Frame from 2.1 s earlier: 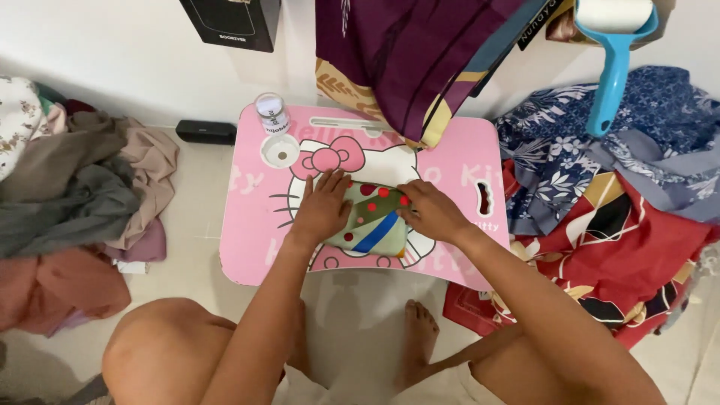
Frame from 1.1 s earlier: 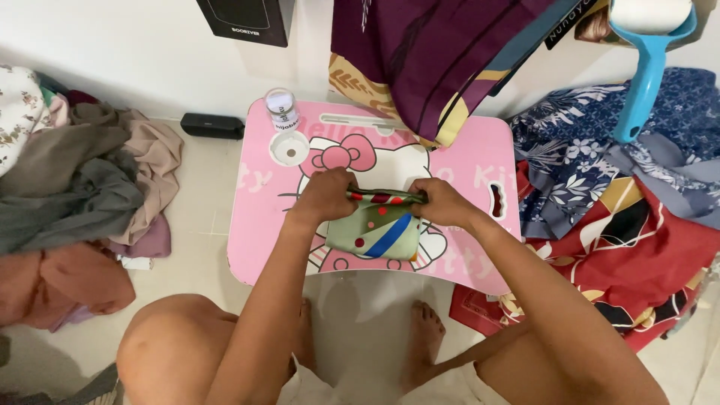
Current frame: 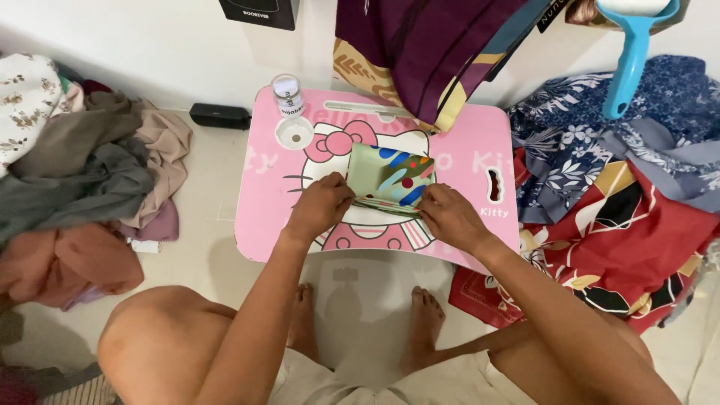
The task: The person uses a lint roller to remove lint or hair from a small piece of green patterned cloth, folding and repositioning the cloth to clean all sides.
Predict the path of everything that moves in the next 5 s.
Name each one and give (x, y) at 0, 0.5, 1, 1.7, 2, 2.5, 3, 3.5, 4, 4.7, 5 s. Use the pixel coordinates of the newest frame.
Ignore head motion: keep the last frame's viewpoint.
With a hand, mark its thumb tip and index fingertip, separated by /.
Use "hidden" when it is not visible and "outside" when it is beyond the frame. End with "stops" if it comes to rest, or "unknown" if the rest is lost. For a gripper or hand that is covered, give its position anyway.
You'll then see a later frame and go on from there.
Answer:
blue lint roller: (637, 30) (637, 30) (631, 28) (699, 8) (463, 136) (386, 190) (399, 181) (376, 171) (383, 187) (380, 190) (387, 187)
left hand: (349, 200)/(351, 198) (418, 236)/(418, 189) (435, 241)/(431, 199) (449, 238)/(442, 193) (455, 232)/(444, 186) (449, 234)/(438, 205) stops
right hand: (421, 212)/(420, 209) (421, 219)/(422, 218) (619, 74)/(636, 53) (686, 47)/outside (481, 158)/(473, 129) (399, 201)/(382, 187) (415, 186)/(396, 173) (390, 174)/(372, 160) (397, 194)/(377, 181) (393, 199)/(371, 184) (401, 192)/(382, 178)

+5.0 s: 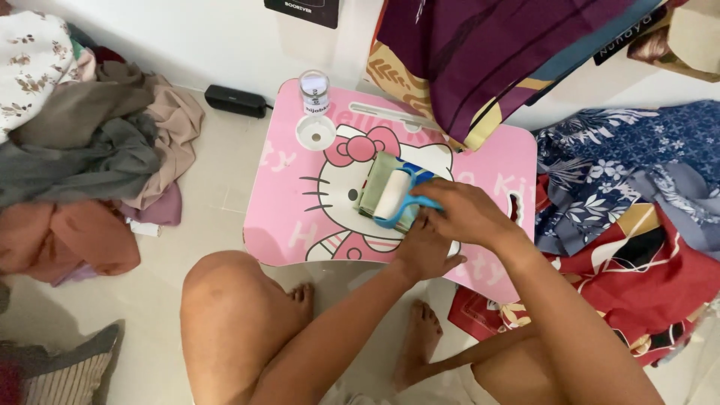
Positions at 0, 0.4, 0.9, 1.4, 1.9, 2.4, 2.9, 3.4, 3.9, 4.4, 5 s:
green patterned cloth: (401, 195) (403, 194) (400, 194) (401, 195) (416, 200) stops
blue lint roller: (408, 199) (398, 199) (426, 184) (444, 155) (441, 195) (449, 204) (456, 222) (436, 212) (446, 207) (473, 211) (455, 222)
left hand: (462, 259)/(454, 221) (460, 258)/(454, 225) (466, 260)/(460, 214) (452, 231)/(455, 207) (392, 196)/(387, 168) stops
right hand: (429, 211)/(410, 194) (416, 211)/(398, 191) (446, 196)/(429, 180) (460, 174)/(447, 150) (460, 210)/(445, 192) (471, 219)/(454, 201) (481, 237)/(461, 222) (457, 225)/(439, 209) (467, 219)/(449, 203) (494, 225)/(479, 210) (478, 236)/(458, 220)

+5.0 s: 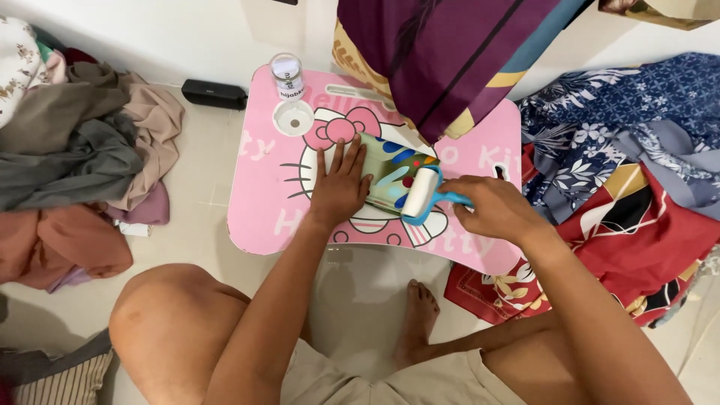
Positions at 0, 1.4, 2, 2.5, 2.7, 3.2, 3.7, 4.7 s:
green patterned cloth: (395, 177) (384, 172) (364, 172) (365, 181) (360, 181) (365, 179) (360, 182) (364, 178)
blue lint roller: (435, 196) (505, 156) (497, 149) (442, 160) (395, 176) (353, 180) (377, 158) (346, 187)
left hand: (371, 174)/(365, 147) (423, 207)/(434, 184) (418, 223)/(420, 192) (427, 243)/(419, 213) (438, 222)/(425, 188) (430, 216)/(420, 194) (434, 219)/(414, 179) (428, 219)/(415, 211)
right hand: (459, 207)/(438, 193) (528, 175)/(515, 153) (520, 166)/(503, 145) (468, 177)/(453, 158) (419, 186)/(398, 169) (377, 187)/(357, 176) (401, 165)/(381, 152) (370, 193)/(347, 183)

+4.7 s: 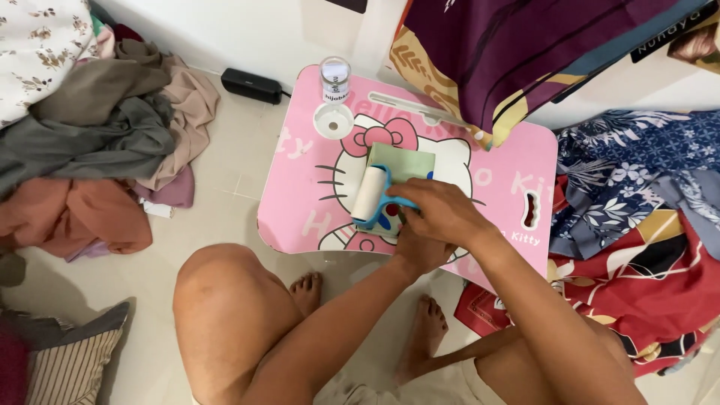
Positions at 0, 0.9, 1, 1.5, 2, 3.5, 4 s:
green patterned cloth: (396, 189) (393, 194) (393, 193) (393, 194) (397, 191) (411, 192) (426, 201)
blue lint roller: (384, 198) (405, 167) (416, 168) (402, 160) (381, 193) outside outside
left hand: (457, 238)/(443, 229) (462, 242)/(445, 202) (463, 242)/(447, 199) (464, 242)/(446, 201) (462, 238)/(454, 212) (415, 215)/(387, 182) (443, 197)/(407, 159)
right hand: (407, 207)/(384, 194) (426, 178)/(409, 160) (437, 178)/(421, 163) (423, 173)/(407, 154) (404, 202)/(385, 188) outside outside

